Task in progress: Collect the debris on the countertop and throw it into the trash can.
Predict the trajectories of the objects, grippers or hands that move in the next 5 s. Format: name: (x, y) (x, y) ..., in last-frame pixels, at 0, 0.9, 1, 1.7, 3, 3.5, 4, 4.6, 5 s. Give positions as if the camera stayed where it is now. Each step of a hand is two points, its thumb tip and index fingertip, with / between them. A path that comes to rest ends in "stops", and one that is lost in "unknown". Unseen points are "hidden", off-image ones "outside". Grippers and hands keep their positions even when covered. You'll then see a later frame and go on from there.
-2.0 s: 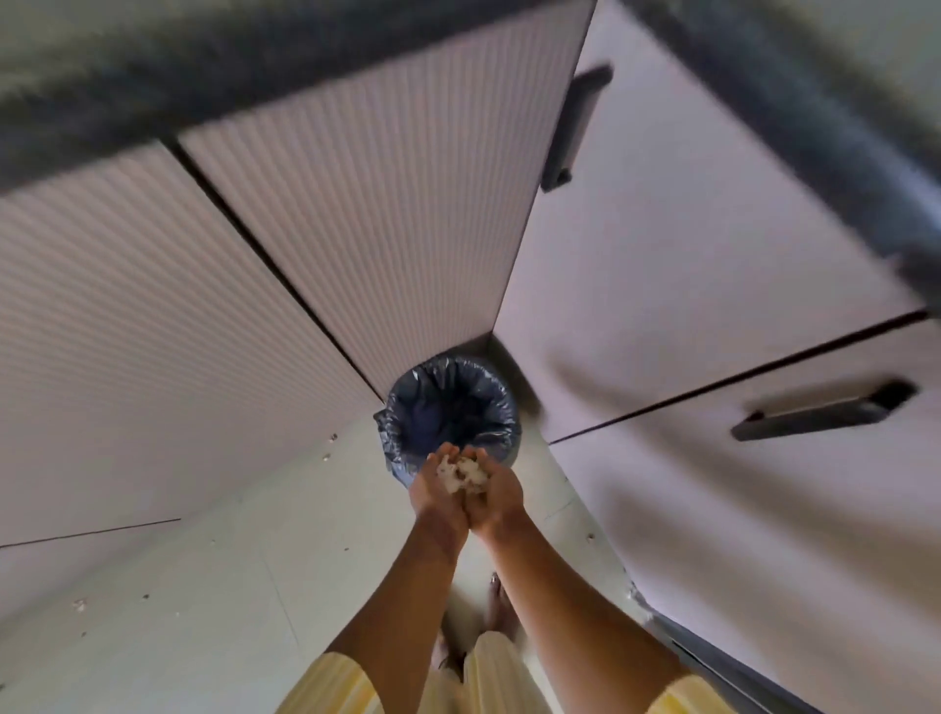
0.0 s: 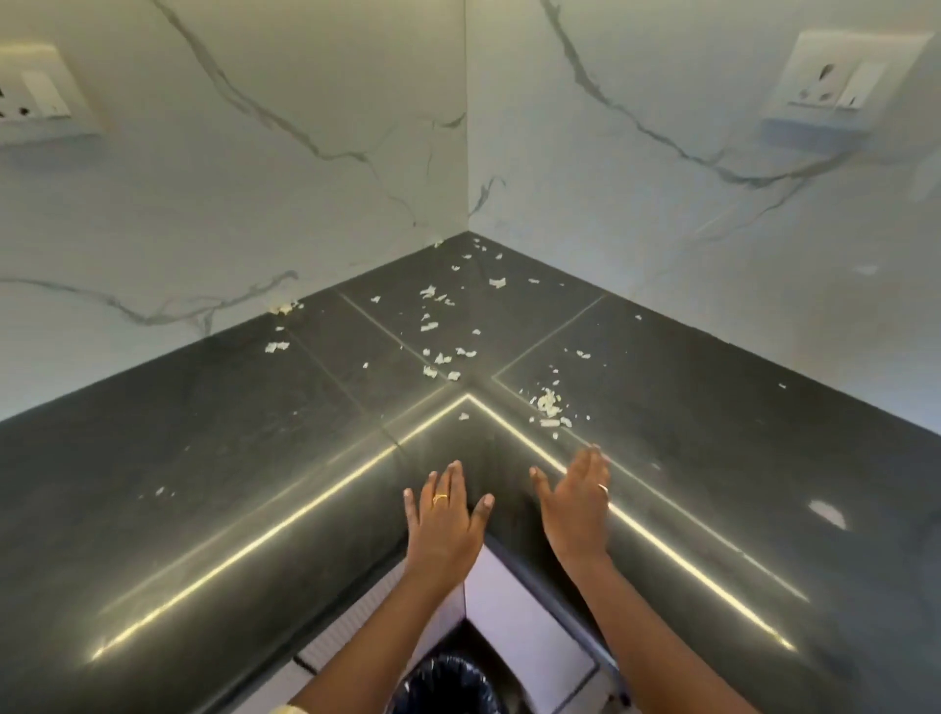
white debris scraps: (548, 406) (548, 406) (548, 406) (548, 406) (548, 406) (488, 390) (455, 356) (394, 367) (432, 360)
left hand: (541, 464)/(506, 429) (457, 350)/(443, 317) (432, 345)/(412, 314) (351, 342)/(324, 334) (292, 310)/(283, 301) (393, 300)/(392, 292) (333, 314)/(347, 323) (331, 322)/(349, 322) (360, 320)/(385, 321)
right hand: (535, 471)/(583, 455) (536, 343)/(561, 328) (571, 339)/(607, 336) (527, 340)/(544, 338) (484, 277)/(503, 277) (414, 302)/(412, 296) (489, 314)/(491, 319) (380, 363)/(386, 347) (423, 344)/(417, 342)

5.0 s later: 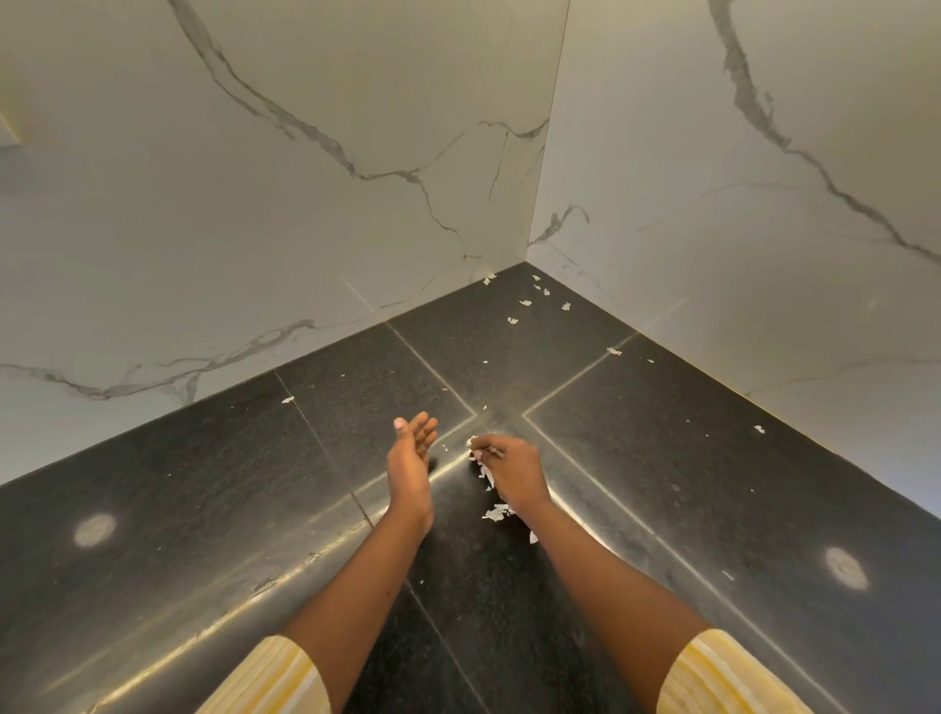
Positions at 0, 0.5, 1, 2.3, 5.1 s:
white debris scraps: (487, 471) (495, 460) (429, 472) (401, 473) outside
left hand: (398, 422)/(429, 416) (482, 424)/(507, 423) (415, 453)/(433, 434) (389, 455)/(408, 430) unknown
right hand: (478, 453)/(469, 447) (500, 416)/(479, 418) (592, 500)/(586, 513) (462, 497)/(449, 473) outside

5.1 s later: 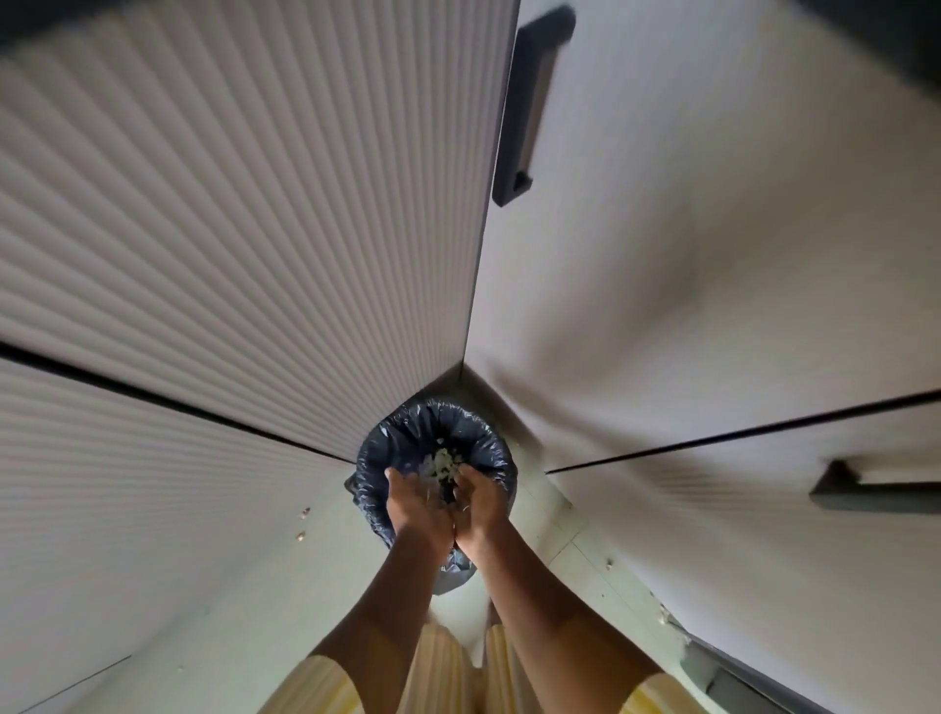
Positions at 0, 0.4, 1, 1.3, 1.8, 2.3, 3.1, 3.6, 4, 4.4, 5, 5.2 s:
right hand: (459, 473)/(447, 474) (448, 504)/(431, 497) unknown

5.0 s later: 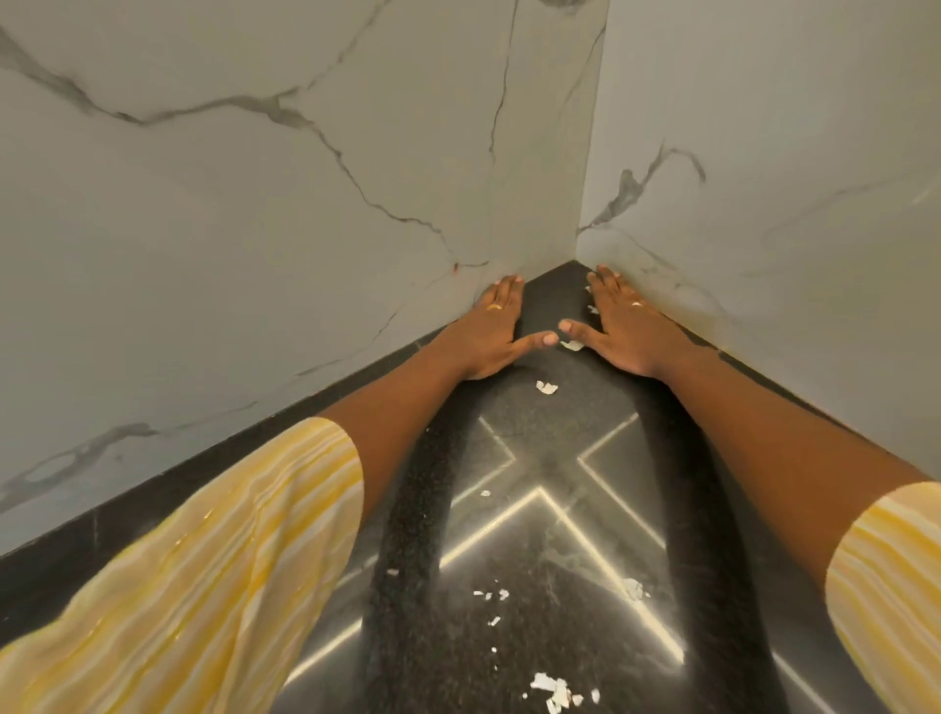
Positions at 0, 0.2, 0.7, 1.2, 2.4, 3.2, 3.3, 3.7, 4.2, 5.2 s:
white debris scraps: (570, 345) (571, 346) (555, 466) (618, 595) outside outside outside outside outside outside
left hand: (550, 337)/(515, 277) (553, 327)/(521, 285) (561, 452)/(560, 408) (548, 510)/(550, 460) outside (148, 567)/(137, 518) (237, 579)/(233, 513) (261, 640)/(248, 558) outside outside
right hand: (561, 322)/(591, 268) (562, 317)/(571, 287) (565, 469)/(532, 442) (744, 443)/(741, 388) outside/(633, 699) (456, 637)/(451, 543) (450, 694)/(441, 579) outside/(590, 628) outside outside

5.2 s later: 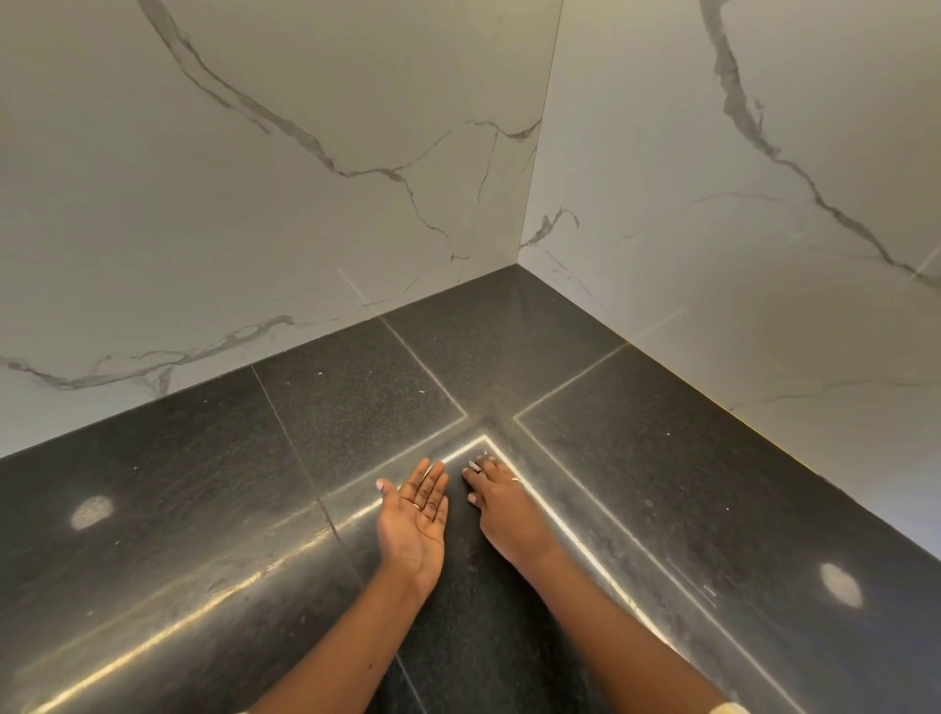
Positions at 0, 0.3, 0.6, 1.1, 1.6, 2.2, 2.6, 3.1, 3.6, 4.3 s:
white debris scraps: (476, 468) (494, 515) (520, 552) (490, 549) (455, 697) outside outside outside outside outside
left hand: (386, 476)/(434, 459) (413, 500)/(459, 480) (447, 508)/(490, 493) (474, 517)/(506, 498) (448, 642)/(475, 628) outside outside outside outside outside
right hand: (473, 487)/(463, 455) (505, 560)/(488, 542) (511, 534)/(503, 526) (503, 523)/(509, 508) (499, 470)/(474, 448) (546, 579)/(516, 554) (526, 596)/(491, 556) (524, 687)/(500, 625) outside/(466, 707) outside/(493, 700)

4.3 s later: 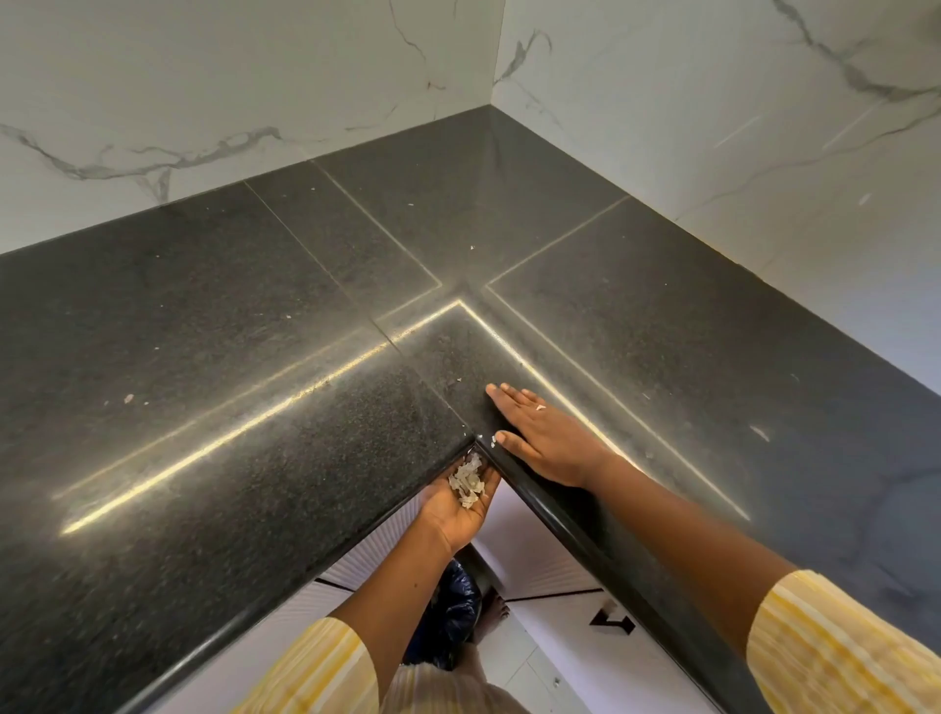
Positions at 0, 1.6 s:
white debris scraps: (468, 480) (427, 607)
left hand: (464, 450)/(491, 441) (415, 592)/(418, 599)
right hand: (498, 428)/(491, 378) (431, 604)/(424, 603)

